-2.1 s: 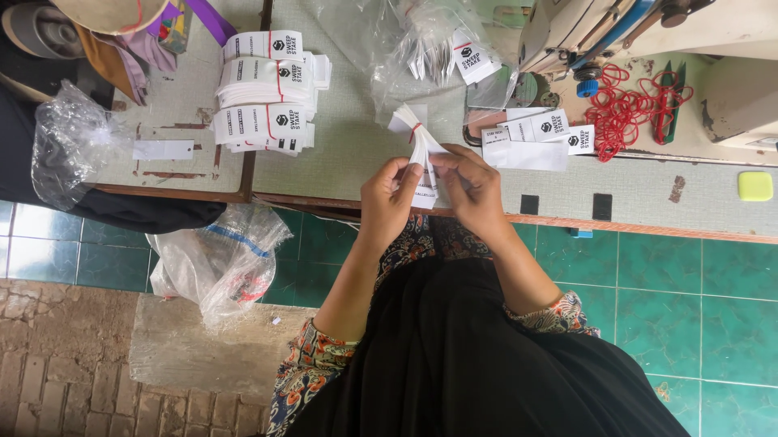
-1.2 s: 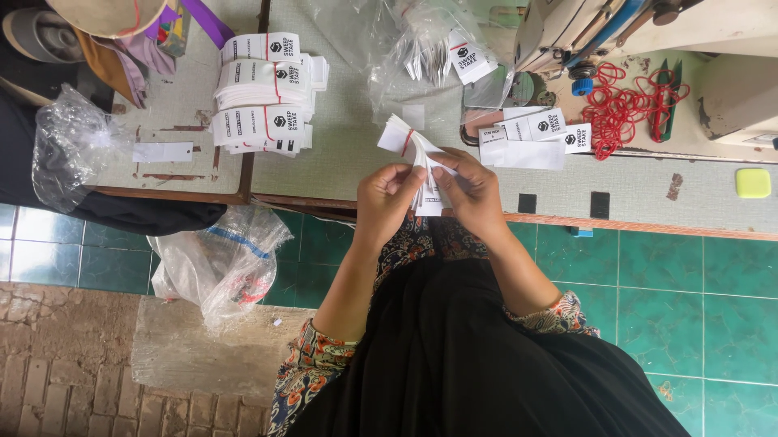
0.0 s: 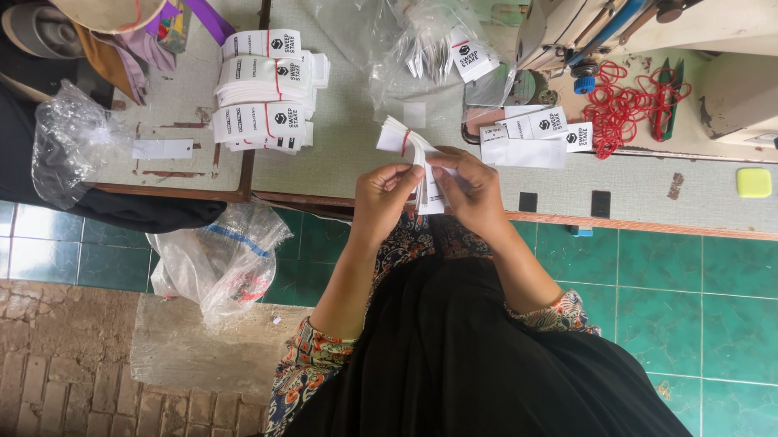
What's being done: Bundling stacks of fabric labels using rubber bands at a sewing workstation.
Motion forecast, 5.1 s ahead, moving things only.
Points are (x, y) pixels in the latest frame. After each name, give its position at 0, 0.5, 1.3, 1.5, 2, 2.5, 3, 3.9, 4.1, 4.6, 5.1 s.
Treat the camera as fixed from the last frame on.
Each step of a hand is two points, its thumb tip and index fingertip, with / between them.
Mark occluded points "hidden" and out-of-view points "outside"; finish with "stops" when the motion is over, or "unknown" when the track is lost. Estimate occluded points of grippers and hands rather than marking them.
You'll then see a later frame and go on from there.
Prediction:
right hand: (437, 169)/(428, 162) (434, 172)/(428, 163) (426, 184)/(426, 170) (446, 165)/(436, 158) (426, 189)/(427, 165) (444, 170)/(431, 167) (448, 180)/(437, 171) (429, 186)/(430, 169) (428, 186)/(429, 171) (442, 174)/(433, 171) (434, 185)/(435, 171)

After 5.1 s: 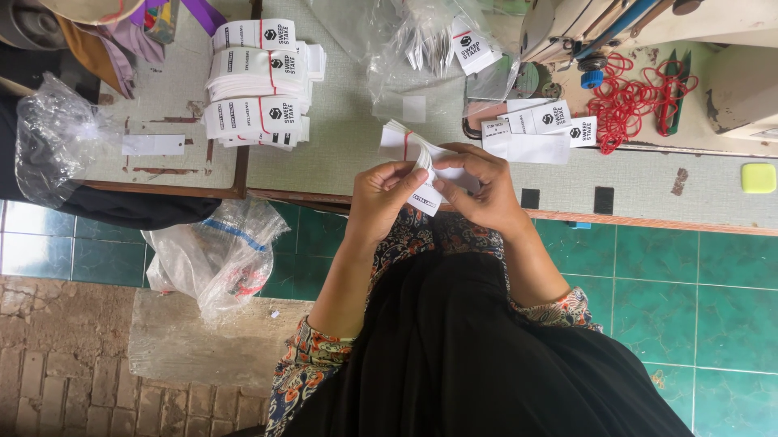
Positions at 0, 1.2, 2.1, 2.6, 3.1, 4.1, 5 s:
white label bundle with red rubber band: (423, 159) (423, 160) (427, 158) (420, 145) (417, 143) stops
left hand: (427, 173)/(424, 166) (426, 175)/(426, 170) (428, 183)/(426, 167) (419, 161)/(419, 162) (416, 157)/(413, 157) stops
right hand: (435, 181)/(436, 167) (436, 173)/(435, 170) (449, 174)/(446, 156) (442, 158)/(427, 151) (430, 164)/(421, 160) (440, 163)/(435, 155) (420, 171)/(422, 156)

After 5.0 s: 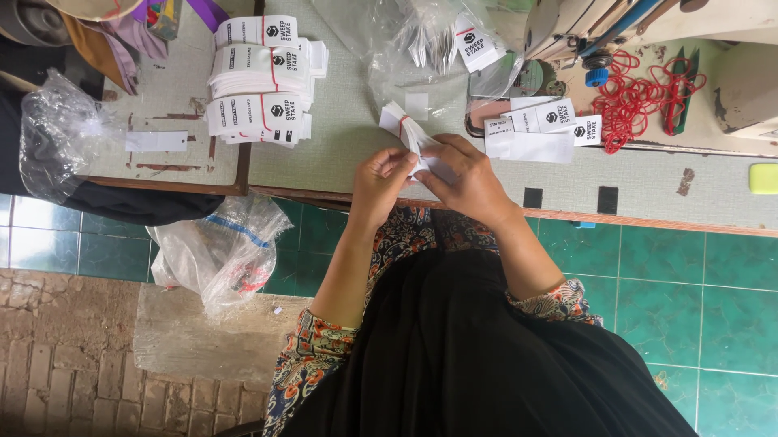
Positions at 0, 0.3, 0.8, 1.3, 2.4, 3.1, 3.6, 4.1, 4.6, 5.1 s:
left hand: (415, 157)/(413, 153) (417, 165)/(412, 156) (407, 164)/(397, 146) (409, 162)/(406, 163) (413, 156)/(410, 156) (413, 155)/(409, 156) (406, 158)/(400, 142) (402, 159)/(407, 150) stops

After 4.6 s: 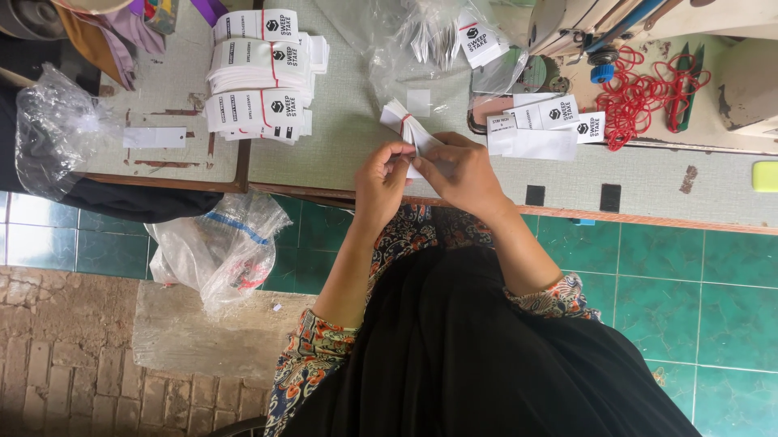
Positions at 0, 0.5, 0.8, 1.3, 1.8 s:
right hand: (413, 160)/(422, 163) (419, 157)/(425, 167) (411, 157)/(422, 168) (423, 159)/(426, 161) (431, 156)/(423, 160)

